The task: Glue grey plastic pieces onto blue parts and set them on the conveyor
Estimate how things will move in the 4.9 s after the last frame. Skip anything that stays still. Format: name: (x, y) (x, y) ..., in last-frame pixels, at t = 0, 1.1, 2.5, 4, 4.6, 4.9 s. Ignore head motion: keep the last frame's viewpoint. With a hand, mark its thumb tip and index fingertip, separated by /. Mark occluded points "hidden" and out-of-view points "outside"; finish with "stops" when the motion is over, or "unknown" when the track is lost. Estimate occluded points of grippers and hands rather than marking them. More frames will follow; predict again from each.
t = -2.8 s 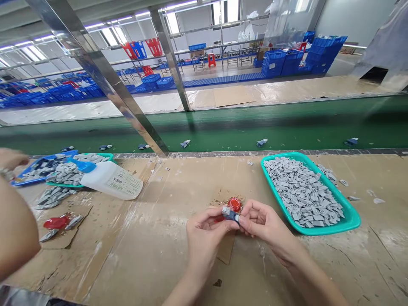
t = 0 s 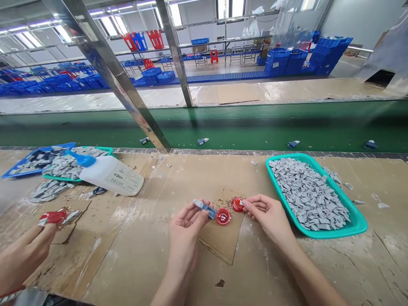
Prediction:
blue part with grey tip: (205, 208) (225, 212) (233, 134) (195, 140) stops
blue part with grey tip: (293, 144) (293, 144) (293, 144) (210, 203) (225, 207) (235, 212)
small grey plastic piece: (242, 202) (241, 211) hidden hidden hidden hidden
small grey plastic piece: hidden hidden hidden (243, 202) (246, 204) (243, 212)
left hand: (208, 210)/(203, 201) (231, 217)/(221, 208) (228, 141)/(230, 136) (212, 206)/(203, 201) (228, 212)/(217, 205) (239, 217)/(228, 208)
right hand: (243, 200)/(244, 205) (244, 207)/(245, 214) (281, 182)/(278, 183) (243, 199)/(246, 205) (248, 200)/(248, 207) (245, 207)/(247, 215)

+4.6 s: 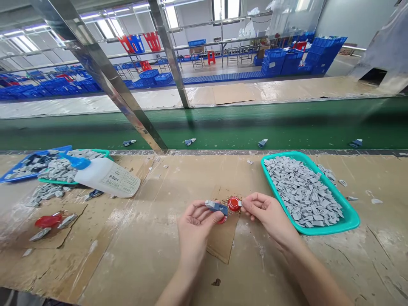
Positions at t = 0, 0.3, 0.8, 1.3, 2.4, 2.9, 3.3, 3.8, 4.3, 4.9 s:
blue part with grey tip: (217, 207) (227, 211) (239, 213) (217, 161) hidden (182, 137) stops
blue part with grey tip: (262, 142) (262, 142) (262, 142) (262, 142) (229, 142) (190, 203) (197, 210) (219, 218) (232, 221) (227, 154)
small grey plastic piece: (240, 203) (236, 211) (240, 214) (213, 165) hidden hidden hidden hidden hidden hidden
small grey plastic piece: hidden hidden hidden hidden (259, 194) (237, 202) (237, 201) (235, 214) (235, 219) (215, 161)
left hand: (223, 211)/(211, 205) (233, 216)/(222, 208) (242, 221)/(235, 211) (215, 166)/(218, 152) (224, 150)/(225, 144) (198, 208)/(187, 200) (209, 214)/(199, 205) (232, 220)/(220, 211) (236, 225)/(232, 219) (217, 162)/(221, 152)
right hand: (242, 199)/(243, 206) (239, 206)/(241, 214) (239, 209)/(242, 214) (284, 188)/(281, 187) (263, 193)/(258, 193) (237, 198)/(240, 203) (237, 199)/(241, 205) (238, 209)/(241, 216) (234, 215)/(236, 217) (284, 186)/(281, 182)

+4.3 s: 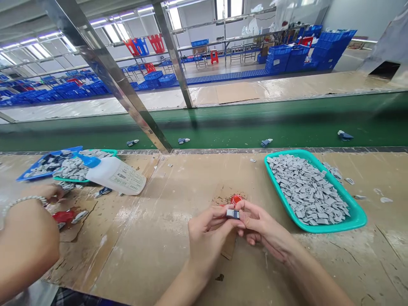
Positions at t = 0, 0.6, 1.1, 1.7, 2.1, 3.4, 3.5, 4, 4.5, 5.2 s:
blue part with grey tip: (233, 214) (228, 152) (237, 131) (190, 136) stops
blue part with grey tip: (266, 142) (266, 142) (266, 142) (231, 139) (198, 176) (234, 204) (233, 201) (227, 166) (231, 130) (198, 133)
blue part with grey tip: (345, 135) (345, 135) (345, 135) (345, 135) (345, 135) (345, 135) (345, 135) (345, 135) (345, 135) (243, 136)
small grey plastic piece: (237, 215) (218, 159) hidden hidden hidden hidden hidden hidden hidden hidden
small grey plastic piece: hidden hidden (287, 169) (239, 198) (242, 199) (245, 208) (242, 205) hidden hidden hidden
left hand: (239, 221)/(235, 216) (220, 160)/(224, 150) (231, 136)/(234, 129) (228, 143)/(231, 141) (201, 182)/(200, 173) (238, 208)/(239, 198) (235, 205)/(240, 196) (222, 172)/(222, 163) (228, 138)/(229, 132) (245, 141)/(245, 140)
right hand: (236, 211)/(239, 214) (288, 184)/(284, 179) (287, 173)/(285, 170) (238, 197)/(241, 202) (243, 197)/(243, 203) (266, 191)/(265, 199) (291, 181)/(286, 187) (291, 182)/(289, 177) (284, 175)/(280, 176) (241, 197)/(243, 199)

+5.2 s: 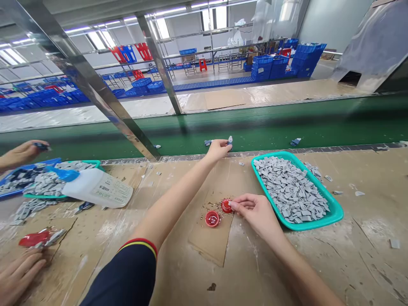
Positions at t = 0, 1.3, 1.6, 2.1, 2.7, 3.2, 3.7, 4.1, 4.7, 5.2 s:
blue part with grey tip: (229, 142) (214, 218) (220, 216) (207, 166) (231, 136) (177, 143) stops
blue part with grey tip: (296, 141) (296, 141) (296, 141) (296, 141) (296, 141) (253, 141) (167, 207) (166, 217) (201, 218) (195, 208)
small grey plastic piece: (230, 203) (227, 217) (229, 219) hidden hidden hidden hidden hidden hidden hidden
small grey plastic piece: hidden hidden hidden hidden hidden (247, 199) (229, 206) (229, 206) (230, 214) (304, 172)
left hand: (232, 146)/(233, 145) (231, 225)/(219, 218) (233, 225)/(226, 211) (204, 170)/(206, 159) (225, 141)/(228, 133) (235, 150)/(239, 144) (188, 212)/(179, 198) (198, 217)/(189, 206) (224, 224)/(211, 215) (205, 219)/(191, 212)
right hand: (230, 202)/(232, 204) (227, 216)/(234, 223) (226, 217)/(235, 220) (278, 189)/(278, 187) (286, 176)/(283, 182) (250, 197)/(248, 202) (228, 203)/(232, 209) (230, 205)/(232, 209) (232, 212)/(237, 220) (311, 174)/(311, 175)

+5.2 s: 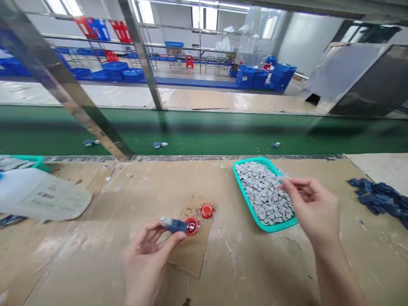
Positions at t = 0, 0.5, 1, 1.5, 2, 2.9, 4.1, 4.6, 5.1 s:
blue part with grey tip: (174, 224) (191, 225) (187, 228) (155, 243) (134, 250) (103, 262) (140, 255) (154, 254) (156, 257)
small grey plastic piece: (280, 180) (301, 192) hidden hidden hidden hidden hidden hidden hidden
small grey plastic piece: hidden hidden hidden hidden hidden (210, 213) (209, 215) (209, 215) (193, 244)
left hand: (183, 231)/(168, 224) (186, 230)/(169, 224) (182, 230)/(166, 223) (167, 240)/(152, 233) (160, 246)/(145, 238) (154, 253)/(143, 245) (182, 249)/(169, 241) (190, 249)/(179, 240) (194, 251)/(181, 241)
right hand: (286, 183)/(285, 183) (307, 189)/(303, 191) (307, 189)/(305, 184) (274, 181)/(274, 184) (272, 184)/(272, 185) (210, 214)/(215, 211) (209, 216)/(214, 219) (207, 215)/(213, 217) (192, 242)/(200, 246)

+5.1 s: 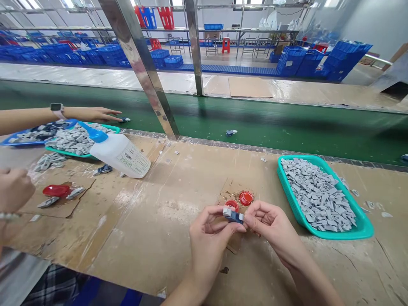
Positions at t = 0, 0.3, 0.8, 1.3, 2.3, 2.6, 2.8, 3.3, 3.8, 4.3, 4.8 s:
blue part with grey tip: (233, 216) (242, 219) (226, 147) (223, 141) (212, 125) (212, 125) (212, 125) (212, 125) (212, 125) hidden hidden
blue part with grey tip: (231, 132) (231, 132) (231, 132) (217, 124) (222, 179) (226, 197) (233, 200) (251, 208) (259, 213) (256, 180) (241, 161)
small grey plastic piece: hidden hidden hidden hidden (260, 197) (251, 195) (251, 195) (258, 208) (254, 217) (235, 189) (219, 166)
left hand: (243, 224)/(230, 212) (244, 227)/(238, 217) (222, 155)/(229, 146) (211, 129)/(214, 120) (216, 187)/(207, 177) (222, 206)/(210, 197) (230, 210)/(217, 202) (254, 219)/(236, 209) (259, 226)/(245, 217) (243, 192)/(235, 176) (227, 166)/(221, 153)
right hand: (243, 215)/(247, 222) (242, 217)/(247, 220) (306, 199)/(304, 197) (324, 198)/(318, 196) (262, 197)/(259, 199) (251, 194)/(251, 200) (251, 193)/(252, 199) (261, 206)/(263, 214) (254, 214)/(258, 218) (300, 212)/(303, 203) (300, 223)/(298, 225)

